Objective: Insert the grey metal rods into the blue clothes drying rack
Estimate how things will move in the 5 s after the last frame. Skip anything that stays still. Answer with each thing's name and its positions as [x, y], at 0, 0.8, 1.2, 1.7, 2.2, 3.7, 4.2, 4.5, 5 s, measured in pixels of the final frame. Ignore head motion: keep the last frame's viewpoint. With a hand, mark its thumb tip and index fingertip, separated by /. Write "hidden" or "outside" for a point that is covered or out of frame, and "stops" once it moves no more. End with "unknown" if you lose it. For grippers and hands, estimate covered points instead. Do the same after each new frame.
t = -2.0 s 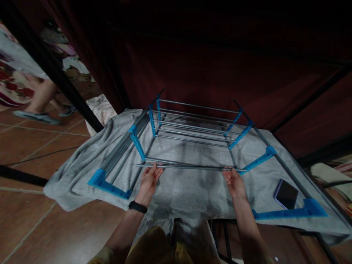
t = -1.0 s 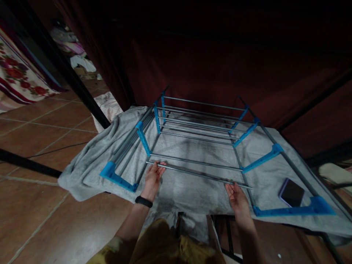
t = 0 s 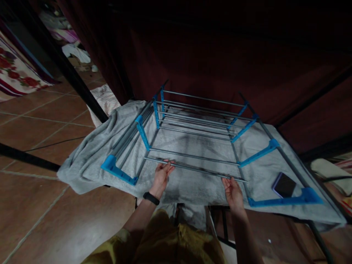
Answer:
grey metal rod: [194, 169] [187, 167] [189, 170] [190, 170] [190, 166] [167, 142] [164, 137] [165, 131] [178, 125]
left hand: [172, 162]/[167, 162] [171, 163]/[167, 163] [180, 167]/[176, 166] [185, 168]/[179, 166] [190, 163]/[184, 162] [192, 160]/[188, 156] [194, 165]/[190, 160] [195, 169]/[191, 163] [193, 171]/[191, 161]
right hand: [231, 176]/[232, 181] [232, 175]/[231, 177] [233, 180]/[233, 180] [239, 188]/[241, 187] [239, 188]/[241, 188] [212, 179]/[213, 184] [206, 178]/[203, 186] [201, 177]/[198, 187] [197, 182]/[195, 185]

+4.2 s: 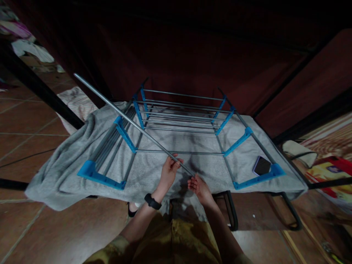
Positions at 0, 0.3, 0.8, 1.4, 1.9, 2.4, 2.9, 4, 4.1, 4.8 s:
grey metal rod: [149, 137] [149, 131] [162, 124] [187, 130] [184, 155] [185, 168] [184, 169] stops
left hand: [181, 161]/[177, 156] [182, 164]/[178, 159] [180, 166]/[178, 157] [163, 167]/[164, 163] [155, 173]/[156, 171] [152, 175]/[159, 173] [152, 173]/[158, 171] [140, 165]/[134, 163] [140, 165]/[136, 163] [144, 161]/[140, 169]
right hand: [195, 171]/[193, 179] [190, 172]/[188, 181] [186, 176]/[185, 180] [196, 172]/[198, 172] [201, 169]/[201, 169] [214, 167]/[217, 168] [222, 169]/[224, 171] stops

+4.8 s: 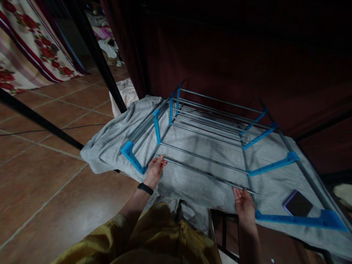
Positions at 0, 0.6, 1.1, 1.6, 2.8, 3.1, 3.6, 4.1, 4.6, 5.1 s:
grey metal rod: [200, 172] [201, 173] [200, 171] [199, 173] [197, 174] [198, 172] [198, 169] [187, 164] [191, 165] [190, 167]
left hand: [166, 154]/[161, 160] [169, 157]/[162, 161] [167, 159]/[162, 161] [165, 160]/[161, 160] [163, 161]/[161, 161] [173, 163]/[170, 161] [180, 160]/[176, 160] [182, 162]/[178, 161] [182, 163]/[179, 164] [186, 164]/[181, 167]

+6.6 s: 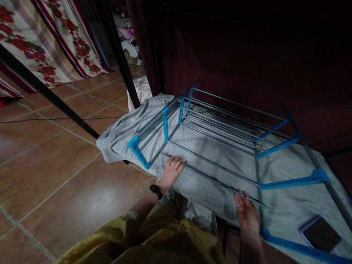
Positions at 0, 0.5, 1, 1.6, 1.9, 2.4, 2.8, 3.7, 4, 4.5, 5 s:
grey metal rod: [205, 176] [206, 176] [205, 176] [205, 175] [208, 175] [203, 172] [207, 173] [203, 168] stops
left hand: [179, 168]/[186, 166] [181, 166]/[187, 168] [181, 166]/[187, 167] [178, 164]/[184, 163] [173, 159]/[176, 157] [169, 153]/[162, 151] [182, 159]/[179, 158] [183, 159]/[180, 158] stops
right hand: [245, 194]/[245, 196] [244, 192]/[245, 196] [243, 192]/[245, 196] [243, 192]/[245, 196] [245, 193]/[245, 196] [245, 193]/[245, 196] [245, 191]/[245, 194] [250, 185]/[250, 191] [250, 185]/[250, 194] [249, 185]/[249, 192] [247, 188]/[249, 193]

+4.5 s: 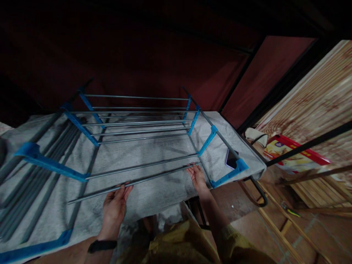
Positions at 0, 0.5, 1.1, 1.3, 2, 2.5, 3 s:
grey metal rod: [150, 178] [149, 179] [150, 180] [150, 180] [154, 178] stops
left hand: [126, 184]/[119, 191] [127, 184]/[120, 189] [124, 184]/[119, 195] [125, 185]/[120, 194] [115, 185]/[113, 188] [119, 184]/[115, 190] [118, 183]/[115, 188]
right hand: [192, 162]/[195, 167] [192, 165]/[195, 167] [194, 166]/[196, 169] [193, 167]/[196, 169] [194, 168]/[197, 169] [191, 169]/[195, 171] [189, 167]/[193, 170]

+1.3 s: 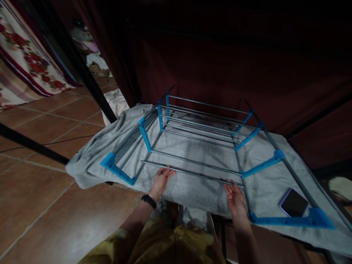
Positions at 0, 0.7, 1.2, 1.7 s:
left hand: [172, 166]/[167, 171] [166, 163]/[164, 164] stops

